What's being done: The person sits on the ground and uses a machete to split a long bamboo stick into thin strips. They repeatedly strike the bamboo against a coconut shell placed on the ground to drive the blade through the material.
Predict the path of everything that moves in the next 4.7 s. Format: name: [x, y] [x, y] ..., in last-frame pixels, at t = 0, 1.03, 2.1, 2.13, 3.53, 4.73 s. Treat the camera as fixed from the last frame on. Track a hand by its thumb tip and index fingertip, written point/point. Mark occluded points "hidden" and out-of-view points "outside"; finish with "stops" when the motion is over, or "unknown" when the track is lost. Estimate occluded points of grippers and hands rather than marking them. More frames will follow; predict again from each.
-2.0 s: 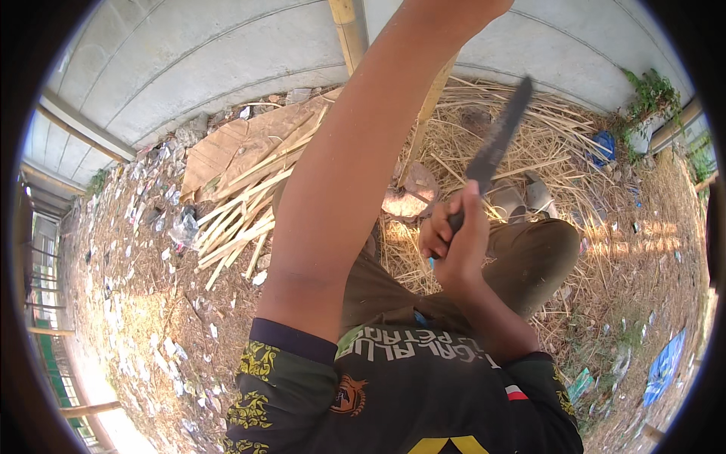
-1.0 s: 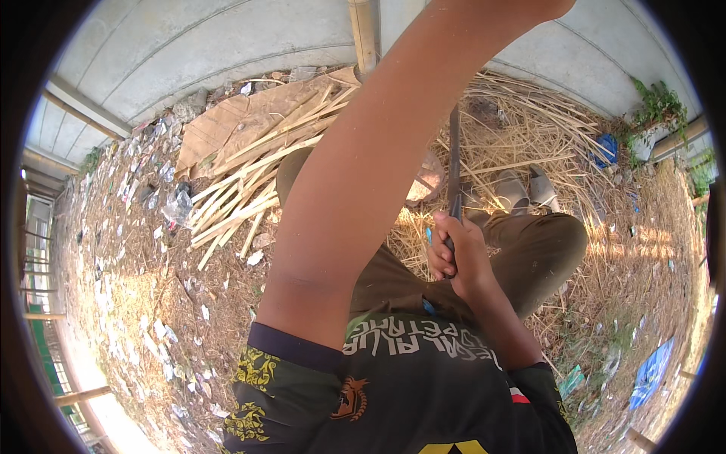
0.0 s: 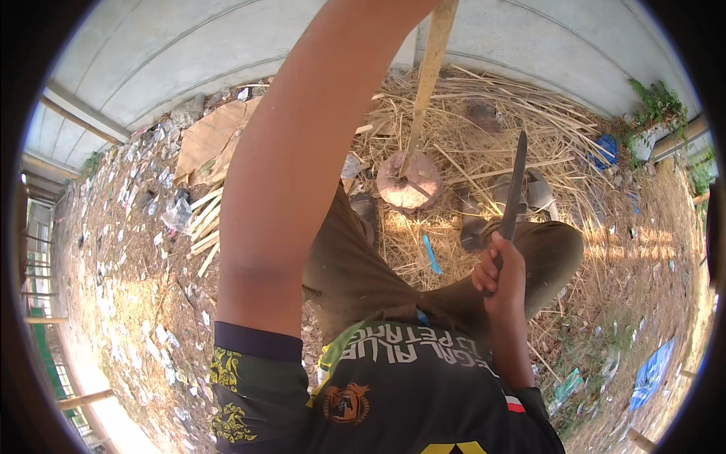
black machete: [512, 204] [567, 145] [417, 187] [415, 192] [404, 211] [404, 211]
long bamboo strip: [437, 45] outside [409, 7] [405, 7] [260, 260] [365, 231]
blue utility knife: [431, 254] [431, 254] [431, 254] [431, 254] hidden [458, 166]
right hand: [500, 234]/[499, 253] [502, 181]/[497, 205] [405, 198]/[404, 214] [407, 203]/[408, 218] [436, 245]/[439, 242] [446, 158]/[445, 172]

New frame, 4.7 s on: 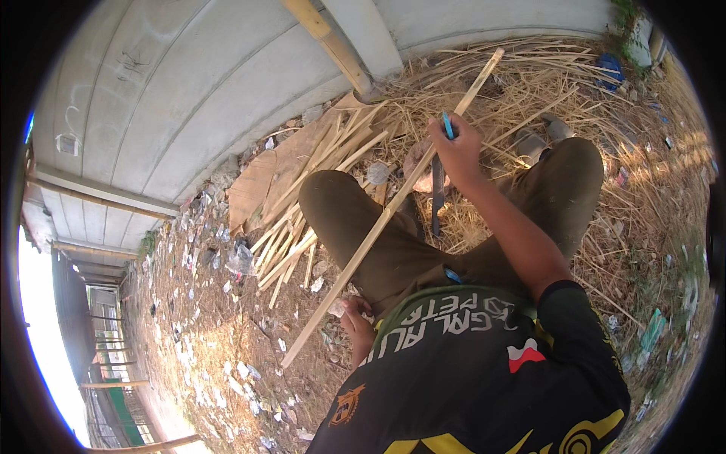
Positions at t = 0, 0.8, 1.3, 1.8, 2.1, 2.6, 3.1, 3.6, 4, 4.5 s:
long bamboo strip: [388, 212] [405, 213] [404, 195] [409, 170] [406, 154] [400, 168] [402, 168] [399, 165] [394, 163] [424, 164]
blue utility knife: [448, 127] [456, 149] [436, 156] [435, 146] [438, 157] [426, 171] [423, 169] [420, 163] [418, 161] [454, 106]
left hand: [341, 301]/[364, 307] [358, 264]/[348, 270] [368, 271]/[363, 286] [399, 228]/[399, 235] [405, 197]/[410, 215] [404, 198]/[406, 210] [406, 196]/[406, 210] [404, 197]/[406, 208] [401, 199]/[406, 211] [420, 221]/[418, 232]
right hand: [432, 124]/[439, 137] [443, 146]/[456, 154] [434, 138]/[434, 150] [416, 126]/[417, 140] [423, 153]/[434, 159] [413, 174]/[428, 176] [423, 168]/[428, 166] [421, 158]/[423, 160] [416, 149]/[427, 154] [460, 112]/[461, 111]

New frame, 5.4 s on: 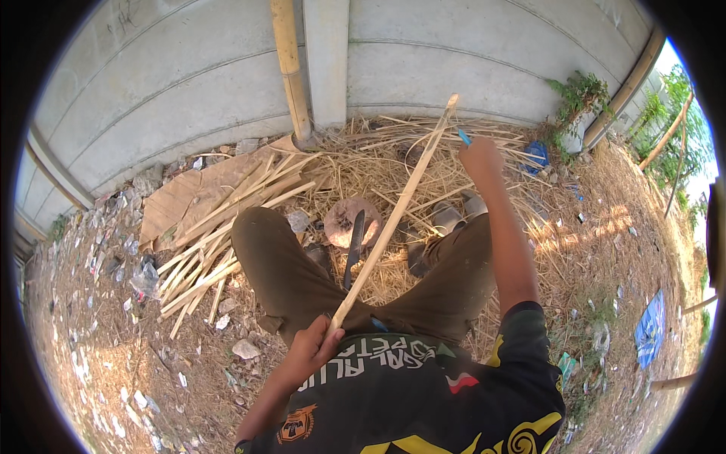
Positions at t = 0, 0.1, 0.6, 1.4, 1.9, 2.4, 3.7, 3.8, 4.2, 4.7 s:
long bamboo strip: [391, 225] [390, 223] [371, 211] [387, 214] [422, 226] [387, 217] [417, 223] [419, 223] [400, 208] [404, 211]
blue utility knife: [465, 138] [455, 152] [395, 236] [425, 163] [530, 115] [396, 240] [510, 128] [511, 128] [442, 175] [435, 190]
left hand: [342, 332]/[329, 336] [343, 328]/[330, 334] [354, 270]/[347, 280] [362, 281]/[356, 296] [344, 333]/[336, 347] [371, 275]/[363, 291] [358, 319]/[346, 322] [348, 323]/[336, 326] [364, 291]/[354, 297] [373, 296]/[359, 299]
right hand: [465, 148]/[471, 150] [455, 159]/[462, 160] [397, 220]/[409, 236] [434, 153]/[433, 167] [523, 124]/[525, 134] [395, 221]/[408, 236] [517, 135]/[518, 139] [514, 135]/[517, 140] [440, 173]/[449, 185] [438, 192]/[443, 197]

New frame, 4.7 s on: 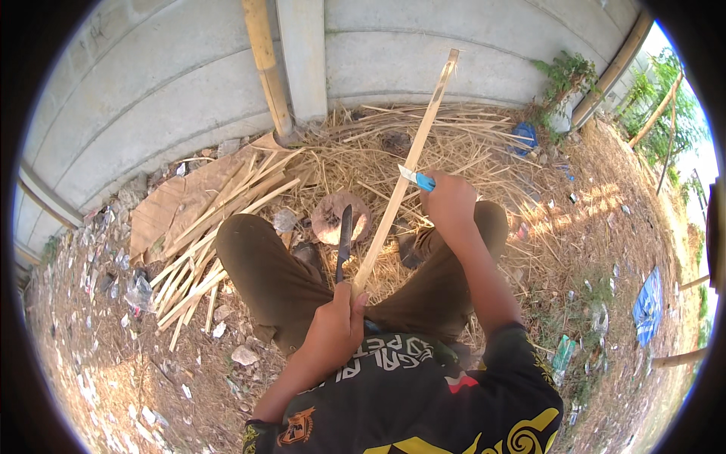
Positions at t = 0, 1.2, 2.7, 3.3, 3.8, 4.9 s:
long bamboo strip: [392, 208] [365, 219] [351, 212] [352, 208] [374, 219] [357, 222]
blue utility knife: [424, 182] [374, 241] [441, 171] [374, 189] [444, 105] [398, 151]
left hand: [365, 300]/[352, 303] [355, 273]/[348, 280] [328, 301]/[335, 316] [340, 293]/[337, 308] [327, 334]/[318, 346] [324, 330]/[315, 337]
right hand: [427, 184]/[433, 189] [384, 239]/[387, 234] [431, 173]/[443, 184] [390, 171]/[398, 181] [449, 117]/[450, 120] [410, 161]/[413, 162]

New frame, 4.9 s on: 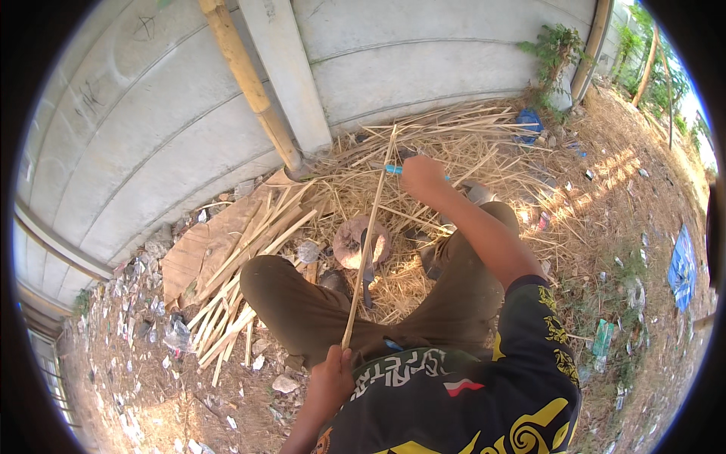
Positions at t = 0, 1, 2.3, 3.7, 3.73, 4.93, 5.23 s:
black machete: [366, 268] [366, 268] [366, 268] [383, 250] [387, 233] [370, 224] [380, 231]
long bamboo strip: [366, 247] [352, 247] [354, 233] [221, 157] [225, 145] [236, 138] [224, 147]
blue utility knife: [396, 170] [390, 175] [441, 117] [405, 277] stops
left hand: [349, 353]/[342, 361] [336, 357]/[338, 374] [330, 357]/[337, 374] [286, 157]/[267, 173] [288, 147]/[269, 164] [286, 171]/[270, 168] [267, 174]/[254, 171]
right hand: [412, 176]/[415, 177] [397, 185]/[403, 184] [434, 129]/[439, 136] [374, 269]/[378, 276] [378, 258]/[381, 265] [373, 238]/[377, 246] [385, 252]/[389, 259]

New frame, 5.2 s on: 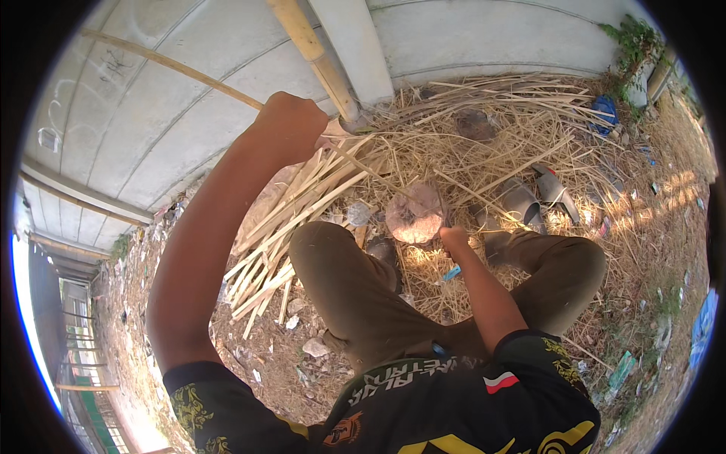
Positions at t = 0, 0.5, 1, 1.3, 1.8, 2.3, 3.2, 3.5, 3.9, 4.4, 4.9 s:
black machete: [442, 212] [431, 123] [428, 200] [486, 180] [447, 130] [434, 223] [426, 222] stops
long bamboo strip: [263, 108] [266, 124] [274, 112] [276, 103] [273, 111] [299, 94] [369, 181] [417, 181] [415, 178] [438, 185] [455, 216]
blue utility knife: [451, 274] [451, 274] [451, 274] [451, 274] [451, 274] [451, 274] [451, 274] [459, 267] [476, 252] [519, 211] [557, 236]
left hand: [317, 141]/[301, 136] [319, 150]/[324, 143] [328, 140]/[314, 139] [335, 141]/[319, 137] [321, 138]/[330, 129] [336, 128]/[356, 124] [365, 325]/[362, 326] [376, 308]/[369, 306] [382, 306]/[371, 298] [389, 309]/[382, 310] [416, 291]/[418, 293]
right hand: [442, 228]/[445, 237] [434, 191]/[436, 199] [437, 207]/[444, 213] [436, 198]/[440, 209] [442, 158]/[450, 178] [435, 246]/[441, 251] [461, 278]/[467, 272] [441, 274]/[445, 272] [436, 263]/[440, 261] [480, 153]/[461, 160] [507, 176]/[508, 189]

